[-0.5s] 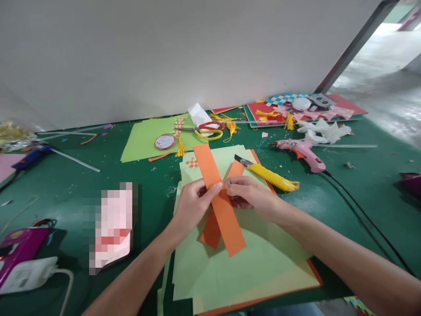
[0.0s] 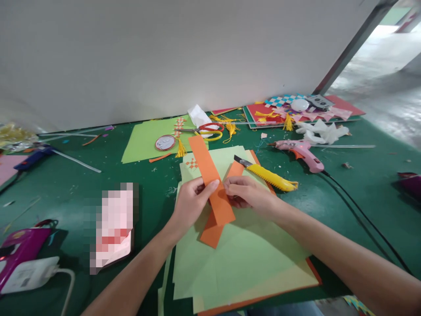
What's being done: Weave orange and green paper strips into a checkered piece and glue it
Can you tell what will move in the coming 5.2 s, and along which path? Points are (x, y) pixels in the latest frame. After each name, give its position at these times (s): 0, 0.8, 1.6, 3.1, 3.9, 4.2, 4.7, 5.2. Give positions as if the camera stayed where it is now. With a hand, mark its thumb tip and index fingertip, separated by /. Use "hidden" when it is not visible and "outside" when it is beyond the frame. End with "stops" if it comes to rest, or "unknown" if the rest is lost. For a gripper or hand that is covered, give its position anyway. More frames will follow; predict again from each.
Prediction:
orange paper strip: (212, 181) (192, 168) (221, 175) (225, 204) (220, 210) (219, 208) (243, 215) (243, 213)
orange paper strip: (216, 225) (216, 225) (216, 225) (216, 225) (216, 225) (216, 225) (251, 222) (254, 222)
wide light green paper strip: hidden hidden hidden (196, 223) (196, 223) (196, 223) (204, 206) (206, 198)
left hand: (219, 182)/(207, 196) (206, 173)/(202, 184) (226, 190)/(223, 192) (203, 177)/(203, 168) (205, 183)/(205, 172) (199, 175)/(200, 167) (200, 169)/(196, 158) (197, 168)/(194, 181)
right hand: (227, 193)/(232, 197) (228, 202)/(233, 205) (221, 197)/(234, 199) (247, 161)/(249, 162) (217, 205)/(215, 197) (218, 203)/(215, 196) (212, 191)/(222, 203) (217, 184)/(228, 196)

